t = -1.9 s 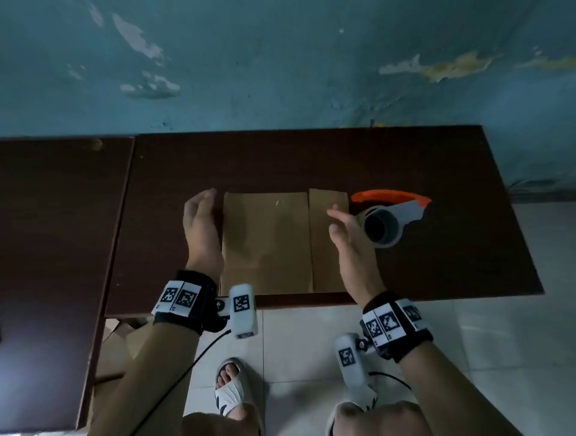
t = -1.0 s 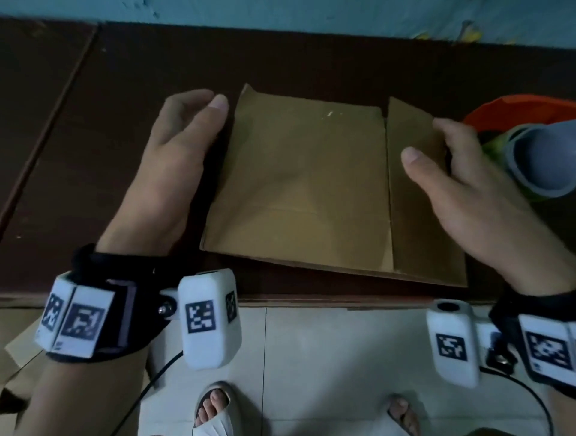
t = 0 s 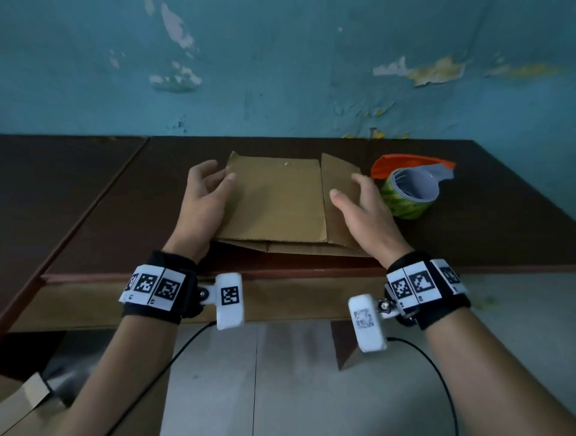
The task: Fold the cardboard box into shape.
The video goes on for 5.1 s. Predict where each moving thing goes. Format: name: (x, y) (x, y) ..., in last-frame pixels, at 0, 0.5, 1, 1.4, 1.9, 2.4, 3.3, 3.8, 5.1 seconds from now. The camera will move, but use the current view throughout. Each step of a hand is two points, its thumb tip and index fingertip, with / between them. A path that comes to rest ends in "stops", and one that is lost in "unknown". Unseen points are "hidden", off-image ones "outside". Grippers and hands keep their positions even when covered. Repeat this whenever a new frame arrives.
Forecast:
brown cardboard box: (292, 203) (310, 185) (321, 175) (326, 177) (335, 173) (332, 175) (328, 172) (327, 175) (325, 176)
left hand: (231, 171)/(217, 160) (257, 160)/(247, 148) (285, 154)/(248, 122) (241, 102)/(254, 119) (257, 110)/(263, 71) (256, 113)/(286, 97) (268, 117)/(305, 92) (261, 115)/(300, 89) (270, 122)/(285, 108)
right hand: (332, 188)/(351, 171) (377, 169)/(389, 146) (376, 164)/(397, 119) (401, 130)/(399, 109) (426, 124)/(425, 86) (431, 125)/(420, 91) (415, 132)/(411, 92) (419, 132)/(413, 91) (417, 134)/(373, 117)

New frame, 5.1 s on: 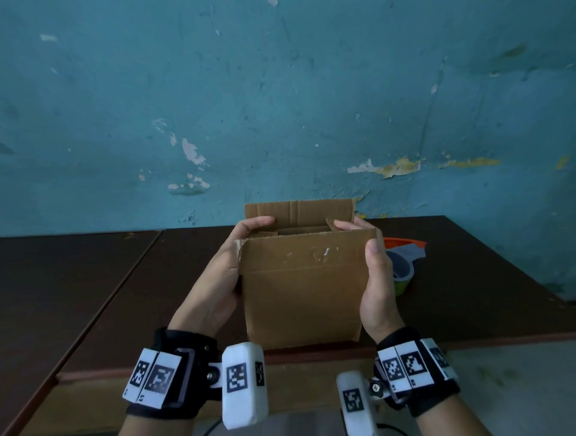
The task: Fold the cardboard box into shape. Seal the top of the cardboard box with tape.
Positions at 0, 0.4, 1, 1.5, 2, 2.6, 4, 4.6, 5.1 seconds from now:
orange tape dispenser with tape roll: (402, 261) (402, 261) (402, 261) (402, 261) (402, 261) (402, 261) (402, 261) (389, 253) (396, 187)
left hand: (261, 235)/(273, 220) (252, 235)/(273, 229) (224, 214)/(236, 222) (218, 219)/(234, 215) (264, 244)/(250, 216) (260, 250)/(254, 215) (244, 250)/(254, 247) (243, 250)/(254, 246) (244, 248)/(254, 242)
right hand: (372, 237)/(340, 223) (367, 235)/(352, 217) (367, 236)/(351, 218) (367, 233)/(347, 222) (361, 238)/(351, 223) (355, 245)/(357, 204) (399, 230)/(382, 213) (372, 270)/(376, 272) (442, 199)/(433, 187)

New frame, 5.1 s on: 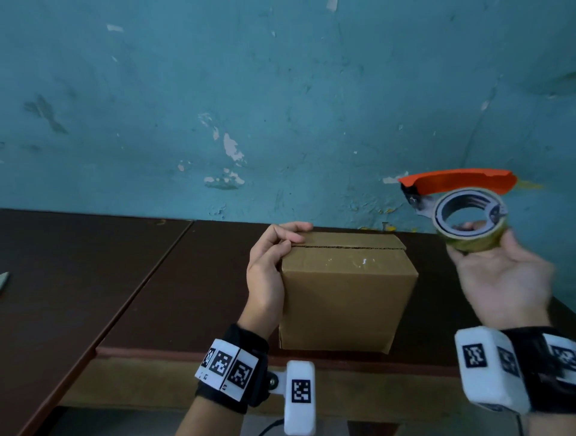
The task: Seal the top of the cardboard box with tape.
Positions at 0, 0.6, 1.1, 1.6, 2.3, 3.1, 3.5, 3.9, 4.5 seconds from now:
orange tape dispenser with tape roll: (463, 205) (366, 195) (347, 205) (342, 206) (339, 209) (339, 209) (342, 208) (333, 212) (326, 222)
left hand: (288, 248)/(300, 243) (296, 246)/(308, 243) (277, 233)/(303, 234) (275, 225)/(299, 233) (285, 241)/(293, 241) (284, 232)/(295, 234) (288, 240)/(293, 243) (284, 252)/(284, 248) (258, 262)/(263, 259)
right hand: (502, 221)/(487, 207) (416, 190)/(405, 183) (396, 196)/(372, 193) (395, 202)/(371, 198) (354, 224)/(348, 201) (354, 238)/(357, 200) (355, 231)/(359, 199) (350, 230)/(349, 197) (346, 241)/(350, 204)

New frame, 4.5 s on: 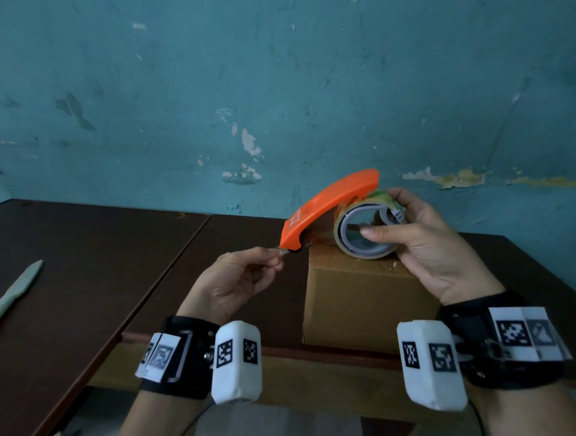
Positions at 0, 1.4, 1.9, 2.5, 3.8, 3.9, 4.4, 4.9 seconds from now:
orange tape dispenser with tape roll: (348, 214) (356, 214) (355, 214) (355, 215) (393, 215) (393, 214) (403, 214) (402, 214)
left hand: (276, 255)/(280, 253) (276, 252)/(277, 251) (336, 258)/(323, 226) (344, 260)/(329, 228) (350, 263)/(332, 231) (351, 264)/(333, 231) (352, 263)/(332, 228) (315, 218)/(326, 218)
right hand: (366, 236)/(370, 199) (369, 233)/(371, 194) (369, 234)/(373, 197) (369, 234)/(374, 198) (409, 232)/(417, 189) (413, 230)/(423, 185) (421, 237)/(430, 180) (423, 238)/(432, 176)

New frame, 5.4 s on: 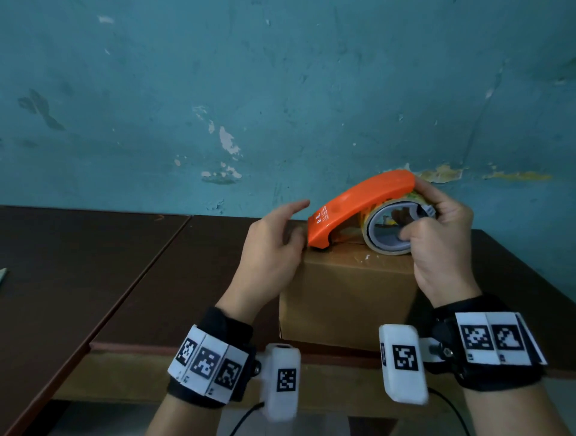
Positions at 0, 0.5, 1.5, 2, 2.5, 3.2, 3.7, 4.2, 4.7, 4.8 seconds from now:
orange tape dispenser with tape roll: (375, 211) (373, 209) (371, 207) (374, 208) (376, 209) (447, 207) (464, 199) (452, 209) (459, 209) (459, 209)
left hand: (298, 229)/(309, 201) (338, 243)/(317, 208) (360, 266)/(320, 237) (354, 269)/(315, 234) (347, 271)/(303, 203) (344, 270)/(305, 217) (352, 266)/(304, 216) (351, 268)/(306, 216) (347, 269)/(305, 216) (347, 270)/(305, 217)
right hand: (397, 238)/(401, 174) (395, 235)/(402, 176) (385, 227)/(385, 213) (399, 216)/(389, 212) (406, 216)/(395, 194) (482, 224)/(466, 183) (496, 215)/(490, 173) (493, 224)/(476, 184) (493, 226)/(480, 186) (491, 226)/(481, 190)

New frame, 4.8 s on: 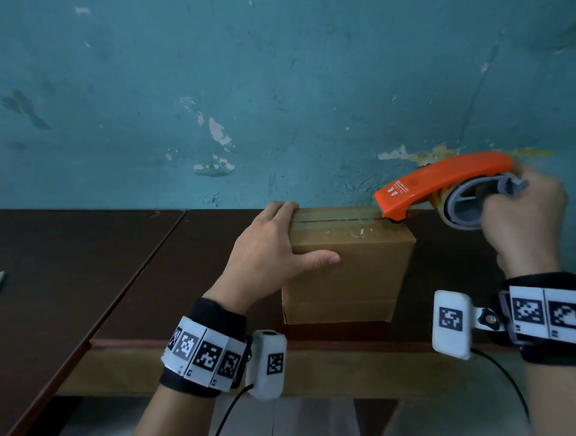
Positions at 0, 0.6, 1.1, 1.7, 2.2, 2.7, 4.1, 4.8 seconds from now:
brown cardboard box: (347, 264) (347, 264) (348, 264) (347, 264) (348, 264) (350, 263) (330, 262) (330, 261)
orange tape dispenser with tape roll: (455, 188) (451, 191) (453, 192) (452, 193) (453, 196) (456, 197) (432, 180) (432, 184)
left hand: (340, 255)/(298, 204) (340, 255)/(299, 204) (302, 199)/(295, 199) (282, 237)/(316, 252) (263, 174)/(275, 169) (377, 261)/(368, 199) (349, 266)/(328, 200) (347, 264)/(329, 200)
right hand: (488, 204)/(476, 167) (488, 200)/(469, 169) (493, 208)/(475, 166) (493, 209)/(473, 174) (495, 211)/(477, 177) (495, 210)/(475, 173) (433, 199)/(445, 185) (442, 192)/(439, 188)

